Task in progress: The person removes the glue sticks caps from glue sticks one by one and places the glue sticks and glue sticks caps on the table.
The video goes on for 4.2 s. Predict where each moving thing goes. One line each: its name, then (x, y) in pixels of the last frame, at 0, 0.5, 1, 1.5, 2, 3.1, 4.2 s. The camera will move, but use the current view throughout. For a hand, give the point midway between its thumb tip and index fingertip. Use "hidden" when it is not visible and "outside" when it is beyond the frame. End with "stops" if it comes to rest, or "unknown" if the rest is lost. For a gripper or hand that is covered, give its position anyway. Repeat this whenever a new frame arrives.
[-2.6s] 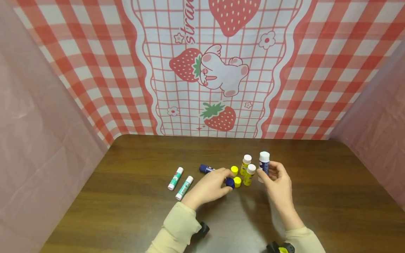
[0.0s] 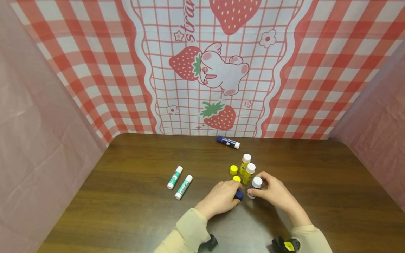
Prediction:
dark blue glue stick: (230, 143) (230, 143) (230, 143) (230, 143) (230, 143) (234, 141) (237, 134)
left hand: (244, 194) (241, 193) (233, 184) (223, 175) (223, 152) (226, 138) (228, 135)
right hand: (255, 185) (257, 182) (257, 180) (264, 173) (266, 158) (249, 144) (253, 134)

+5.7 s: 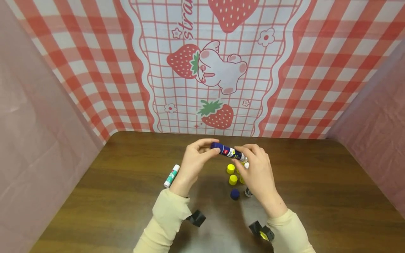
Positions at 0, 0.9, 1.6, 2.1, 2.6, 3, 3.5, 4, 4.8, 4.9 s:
dark blue glue stick: (232, 153) (221, 158) (207, 165) (216, 159) (214, 159) (212, 157) (213, 161) stops
dark blue cap: (216, 147) (213, 148) (176, 133) (194, 137) (200, 143) (200, 151) (203, 159) (203, 163) stops
left hand: (223, 145) (220, 146) (184, 132) (201, 134) (206, 139) (207, 148) (209, 157) (208, 162) stops
right hand: (237, 155) (221, 156) (209, 167) (218, 160) (218, 155) (215, 154) (216, 157) stops

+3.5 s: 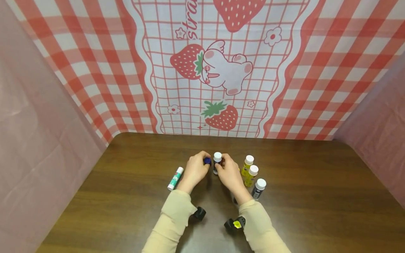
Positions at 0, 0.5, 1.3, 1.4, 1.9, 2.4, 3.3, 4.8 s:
dark blue cap: (207, 161) (208, 166) (207, 167) stops
green and white glue stick: (185, 188) (185, 188) (185, 188) (185, 188) (185, 188) (185, 188) (185, 188) (199, 178)
left hand: (213, 159) (213, 164) (212, 166) (212, 166) (211, 165) (196, 165) (196, 173) (198, 169)
right hand: (221, 160) (219, 162) (218, 162) (219, 161) (223, 156) (221, 153) (198, 183) (201, 180)

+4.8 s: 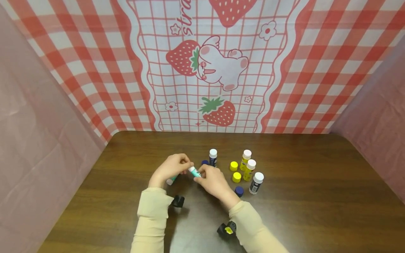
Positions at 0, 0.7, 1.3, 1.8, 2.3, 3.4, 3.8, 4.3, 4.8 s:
green and white glue stick: (197, 174) (202, 168) (204, 165) (209, 162) (210, 161) (212, 167) (212, 171) stops
small white cap: (192, 169) (193, 164) (193, 161) (190, 159) (190, 161) (200, 167) (201, 170) (203, 173) (202, 175)
left hand: (196, 165) (199, 165) (198, 161) (196, 160) (197, 161) (204, 168) (206, 171) (208, 174) (207, 175)
right hand: (200, 175) (204, 169) (205, 166) (210, 163) (211, 160) (215, 164) (217, 168) stops

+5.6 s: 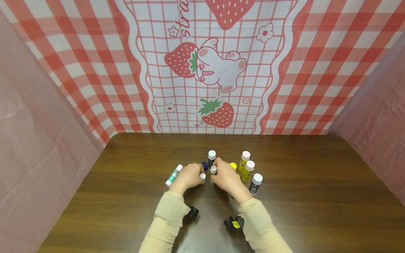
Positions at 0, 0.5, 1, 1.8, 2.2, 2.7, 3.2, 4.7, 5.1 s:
green and white glue stick: (173, 176) (173, 176) (173, 176) hidden hidden (181, 174) (194, 168) (208, 166) (214, 175)
small white cap: (180, 167) (180, 167) (180, 167) (181, 167) (181, 167) (184, 161) (191, 159) (195, 163) (196, 172)
left hand: (207, 178) (201, 174) (190, 163) (185, 167) (185, 166) (191, 159) (198, 159) (203, 161) (202, 173)
right hand: (218, 171) (216, 171) (214, 170) (209, 166) (202, 171) (201, 173) (198, 171) (212, 169) (217, 178)

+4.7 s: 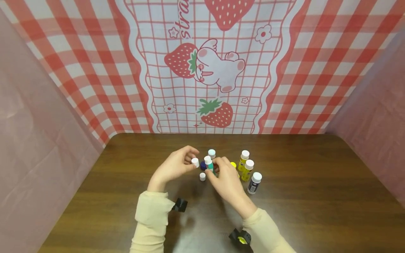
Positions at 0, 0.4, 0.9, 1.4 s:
green and white glue stick: (209, 164) (215, 173) (213, 185) (214, 186)
small white cap: (195, 162) (196, 171) (200, 184) (203, 189)
left hand: (203, 160) (202, 172) (205, 186) (206, 189)
right hand: (212, 168) (217, 176) (216, 186) (217, 187)

